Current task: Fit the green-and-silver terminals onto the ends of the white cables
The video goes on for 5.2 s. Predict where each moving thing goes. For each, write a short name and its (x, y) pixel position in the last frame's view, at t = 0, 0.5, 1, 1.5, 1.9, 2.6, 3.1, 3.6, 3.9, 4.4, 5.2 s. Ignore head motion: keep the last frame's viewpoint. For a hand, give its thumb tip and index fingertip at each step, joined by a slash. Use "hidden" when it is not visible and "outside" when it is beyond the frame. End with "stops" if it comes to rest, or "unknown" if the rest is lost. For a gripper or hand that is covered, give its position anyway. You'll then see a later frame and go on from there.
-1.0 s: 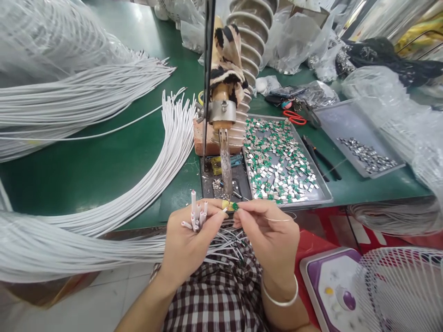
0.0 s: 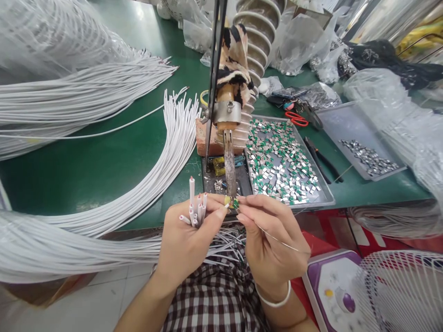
bunch of white cables: (196, 210) (198, 216) (197, 207) (194, 205) (195, 206) (195, 207) (196, 206) (198, 211) (205, 219) (215, 246) (206, 236)
thin solder wire: (280, 242) (277, 219) (283, 239) (282, 243) (282, 238) (290, 230) (280, 241) (288, 242) (287, 221) (284, 244) (286, 218)
green-and-silver terminal: (235, 204) (236, 209) (231, 204) (231, 200) (231, 203) (230, 203) (235, 208) (237, 213) (240, 219) hidden hidden
left hand: (219, 207)/(227, 223) (221, 212)/(227, 224) (224, 208)/(224, 220) (225, 207)/(225, 218) (225, 209)/(226, 219) (224, 211)/(225, 220) (221, 205)/(226, 221) (223, 209)/(228, 226) (225, 213)/(228, 234) (230, 238)/(240, 241) (232, 234)/(233, 245)
right hand: (246, 211)/(237, 208) (249, 210)/(237, 218) (249, 214)/(239, 209) (247, 213)/(237, 207) (245, 213)/(245, 214) (266, 216)/(253, 212) (247, 212)/(243, 204) (249, 218)/(246, 213) (298, 220)/(267, 213) (232, 233)/(234, 238) (253, 211)/(243, 221)

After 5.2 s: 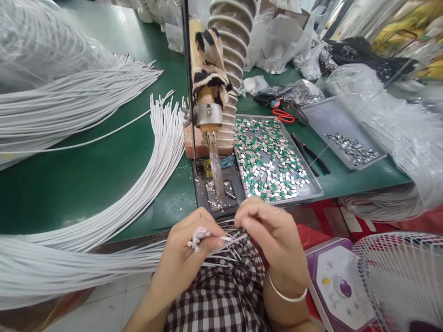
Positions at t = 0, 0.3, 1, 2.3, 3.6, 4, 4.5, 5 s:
bunch of white cables: (198, 239) (198, 232) (195, 218) (190, 223) (186, 217) (188, 220) (187, 217) (186, 214)
thin solder wire: (274, 213) (285, 178) (275, 214) (266, 217) (270, 228) (266, 218) (278, 220) (267, 233)
left hand: (224, 234)/(225, 244) (220, 230)/(227, 235) (216, 210)/(221, 222) (213, 212)/(219, 221) (211, 210)/(217, 223) (211, 212)/(217, 224) (209, 210)/(214, 225) (207, 208)/(214, 223)
right hand: (244, 209)/(234, 220) (263, 180)/(257, 180) (237, 205)/(236, 204) (226, 214)/(226, 207) (242, 213)/(232, 205) (227, 211)/(226, 210) (251, 207)/(235, 203) (236, 208)/(226, 204)

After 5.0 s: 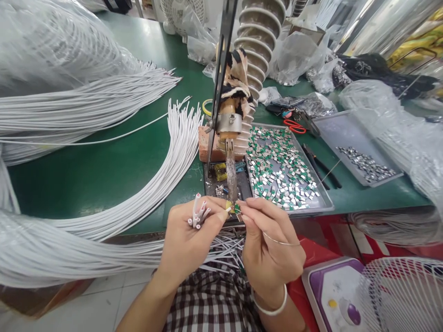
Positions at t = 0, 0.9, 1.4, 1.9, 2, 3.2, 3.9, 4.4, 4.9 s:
bunch of white cables: (198, 215) (202, 214) (196, 211) (204, 219) (213, 228) (199, 235) (201, 229) (203, 222) (199, 221)
thin solder wire: (280, 242) (281, 228) (278, 240) (276, 228) (280, 229) (275, 236) (288, 179) (284, 214) (277, 227)
green-and-silver terminal: (237, 210) (234, 210) (233, 208) (236, 212) (240, 219) hidden hidden hidden hidden
left hand: (218, 211)/(224, 226) (227, 216)/(225, 230) (226, 212)/(224, 222) (228, 219)/(228, 229) (229, 221)/(233, 234) (231, 233)/(228, 240) (226, 229)/(229, 236) (224, 217)/(230, 227) (226, 216)/(232, 224)
right hand: (248, 213)/(239, 209) (254, 216)/(242, 211) (244, 215)/(238, 212) (254, 214)/(244, 203) (248, 216)/(246, 214) (236, 232)/(229, 232) (262, 177)/(259, 182) (249, 208)/(248, 208) (235, 219)/(239, 218)

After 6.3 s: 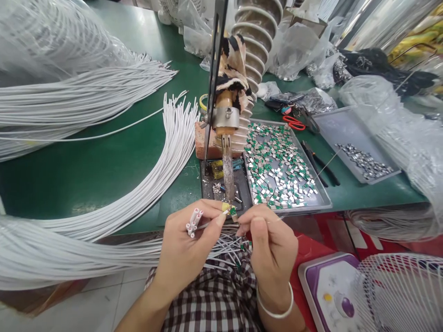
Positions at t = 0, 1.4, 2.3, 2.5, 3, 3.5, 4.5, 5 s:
bunch of white cables: (194, 222) (198, 215) (209, 248) (208, 247) (198, 239) (205, 239) (200, 222) (196, 219)
thin solder wire: (277, 220) (281, 243) (277, 237) (274, 234) (290, 179) (294, 186) (278, 226) (274, 231)
left hand: (220, 214)/(226, 226) (226, 216)/(222, 229) (227, 236)/(234, 251) (228, 235)/(234, 248) (224, 233)/(231, 240) (226, 235)/(233, 244) (225, 215)/(227, 231) (219, 210)/(223, 224)
right hand: (250, 216)/(237, 223) (247, 221)/(240, 214) (236, 234)/(234, 237) (235, 234)/(234, 242) (264, 175)/(259, 176) (271, 183)/(262, 187) (240, 216)/(234, 216) (241, 215)/(236, 210)

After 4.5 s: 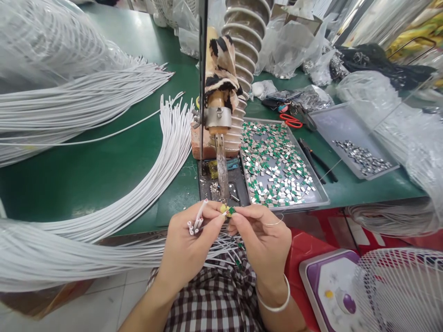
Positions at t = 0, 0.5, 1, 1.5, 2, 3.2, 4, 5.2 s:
bunch of white cables: (197, 221) (193, 219) (194, 223) (203, 219) (193, 213) (202, 227) (198, 249) (191, 248)
thin solder wire: (273, 223) (268, 228) (270, 232) (264, 217) (265, 211) (271, 229) (277, 247) (306, 195)
left hand: (222, 214)/(224, 229) (215, 209)/(219, 222) (215, 212)/(220, 226) (227, 217)/(227, 230) (221, 209)/(217, 221) (227, 221)/(227, 236) (222, 231)/(225, 252) (218, 234)/(224, 241)
right hand: (236, 214)/(230, 214) (236, 213)/(230, 208) (242, 221)/(235, 216) (235, 211)/(228, 217) (269, 207)/(250, 202) (238, 215)/(235, 217) (230, 237)/(226, 235) (269, 182)/(266, 189)

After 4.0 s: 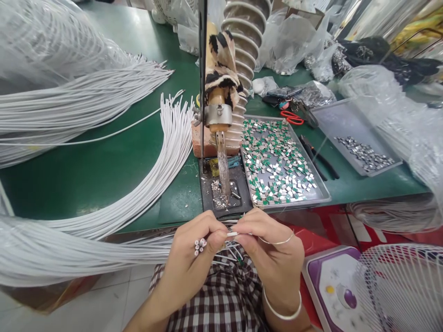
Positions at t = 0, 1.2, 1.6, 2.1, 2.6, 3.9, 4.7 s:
bunch of white cables: (200, 245) (194, 244) (192, 232) (196, 226) (195, 223) (194, 215) (205, 224)
thin solder wire: (278, 243) (308, 192) (285, 220) (276, 226) (284, 225) (270, 217) (271, 221)
green-and-silver terminal: hidden hidden (238, 208) (230, 211) (231, 213) (230, 205) (235, 209)
left hand: (224, 228)/(226, 248) (219, 231)/(226, 237) (216, 217)/(223, 230) (218, 213)/(225, 227) (216, 212)/(226, 227) (217, 207)/(224, 221) (226, 215)/(229, 226)
right hand: (232, 234)/(228, 232) (270, 180)/(267, 187) (240, 213)/(239, 211) (230, 216)/(232, 217) (255, 214)/(253, 196) (230, 210)/(231, 206) (240, 207)/(230, 212)

